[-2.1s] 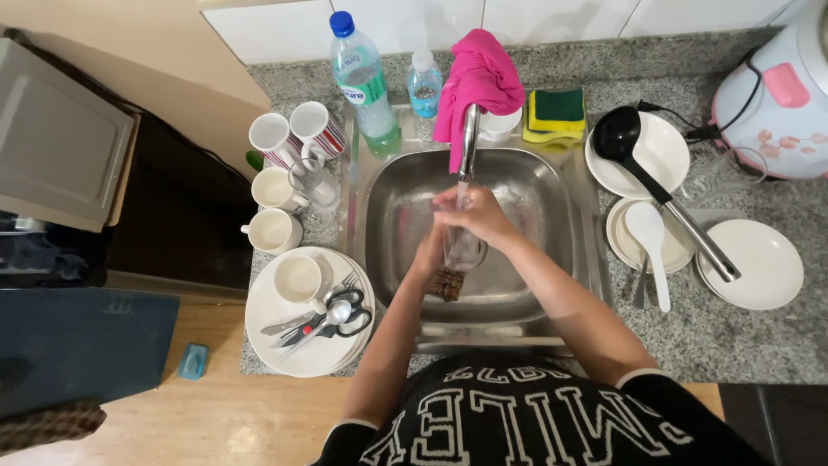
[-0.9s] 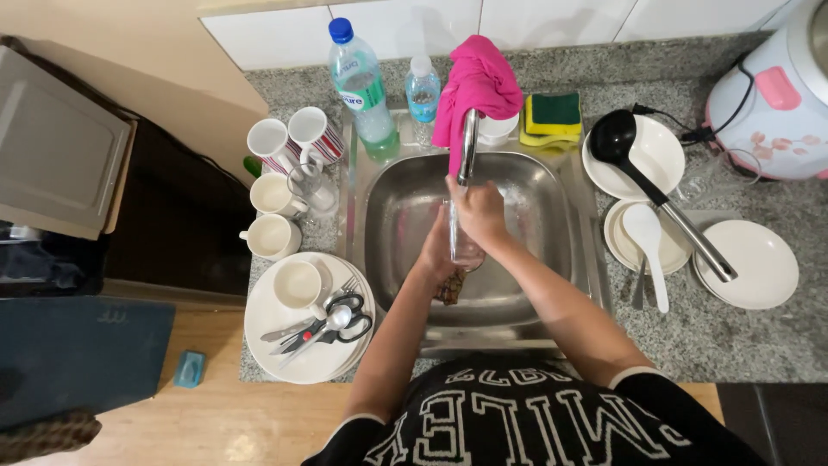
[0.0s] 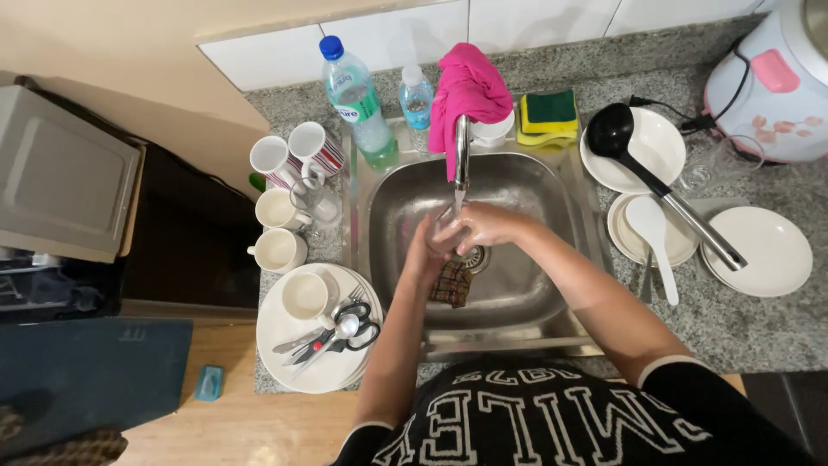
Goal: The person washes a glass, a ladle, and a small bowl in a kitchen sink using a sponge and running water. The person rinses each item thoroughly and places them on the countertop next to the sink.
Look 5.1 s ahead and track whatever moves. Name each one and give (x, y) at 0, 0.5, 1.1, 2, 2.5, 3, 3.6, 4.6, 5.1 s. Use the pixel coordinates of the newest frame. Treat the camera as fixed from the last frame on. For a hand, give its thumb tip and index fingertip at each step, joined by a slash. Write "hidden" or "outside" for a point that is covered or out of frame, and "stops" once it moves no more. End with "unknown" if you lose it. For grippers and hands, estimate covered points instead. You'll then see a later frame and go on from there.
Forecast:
clear drinking glass: (446, 233) (442, 226) (444, 229) (448, 230) (463, 238) (448, 218) (453, 234) (460, 279) (516, 265)
left hand: (431, 210)/(444, 218) (416, 208)/(451, 223) (419, 211)/(442, 211) (440, 199)/(440, 207) (460, 203)/(457, 208) (470, 221)/(424, 194) (453, 228)/(466, 230) (445, 244)/(443, 258) (537, 281)/(522, 240)
right hand: (454, 259)/(438, 242) (451, 252)/(432, 241) (442, 248)/(437, 243) (446, 255)/(432, 240) (471, 193)/(464, 212) (465, 193)/(468, 200) (430, 223)/(427, 208) (445, 274)/(463, 251) (508, 292)/(536, 246)

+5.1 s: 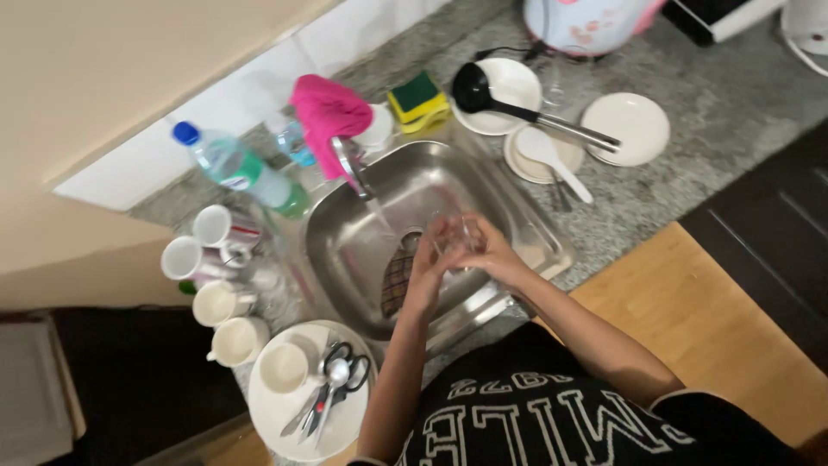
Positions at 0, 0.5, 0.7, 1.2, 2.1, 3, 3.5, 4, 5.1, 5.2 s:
clear drinking glass: (454, 239) (582, 129) (624, 76) (604, 70) (586, 72) stops
small cream mug: (286, 365) (286, 365) (286, 365) (286, 365) (286, 365) (286, 365) (286, 365) (287, 362) (376, 231) (371, 226)
left hand: (465, 243)/(440, 216) (622, 138)/(583, 93) (674, 75)/(624, 46) (643, 59)/(612, 38) (629, 68)/(587, 37) (578, 135)/(548, 110) (427, 254)/(395, 243) (300, 381)/(256, 365) (349, 224)/(360, 218) (348, 221)/(355, 218)
right hand: (452, 265)/(456, 215) (592, 157)/(596, 93) (630, 98)/(645, 40) (608, 84)/(615, 40) (597, 89)/(597, 44) (591, 101)/(593, 81) (431, 229)/(427, 221) (294, 353)/(284, 341) (371, 215)/(370, 197) (365, 232)/(359, 219)

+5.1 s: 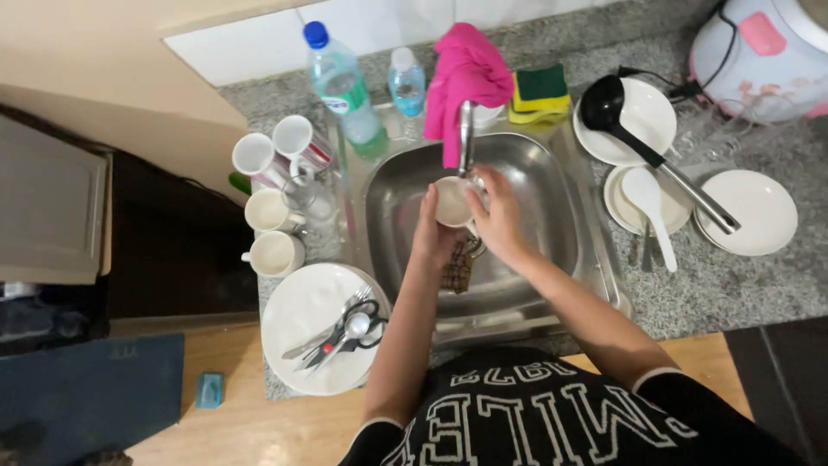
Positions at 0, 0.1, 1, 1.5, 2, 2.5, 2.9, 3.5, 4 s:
left hand: (433, 186)/(441, 184) (432, 183)/(436, 182) (433, 179)/(456, 177) (438, 176)/(455, 200) (451, 173)/(459, 193) (427, 178)/(459, 187) (436, 188)/(455, 190) (428, 183)/(439, 180) (433, 187)/(446, 181)
right hand: (466, 188)/(473, 170) (457, 204)/(458, 188) (487, 173)/(476, 177) (446, 187)/(455, 201) (449, 185)/(464, 201) (442, 177)/(455, 195) (447, 180)/(449, 175) (446, 228)/(451, 220) (450, 235)/(441, 209)

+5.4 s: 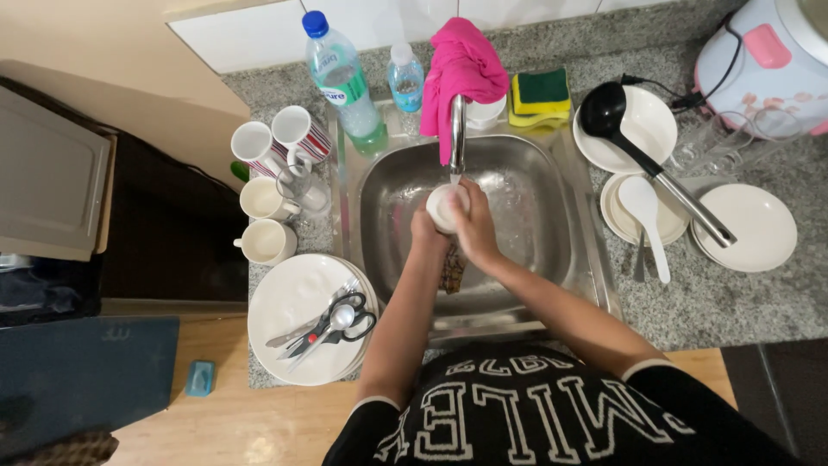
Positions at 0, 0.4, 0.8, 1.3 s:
left hand: (438, 190)/(448, 192) (418, 185)/(443, 195) (415, 169)/(442, 169) (406, 184)/(449, 175)
right hand: (453, 195)/(458, 179) (441, 188)/(440, 188) (439, 180)/(452, 206) (440, 207)/(430, 191)

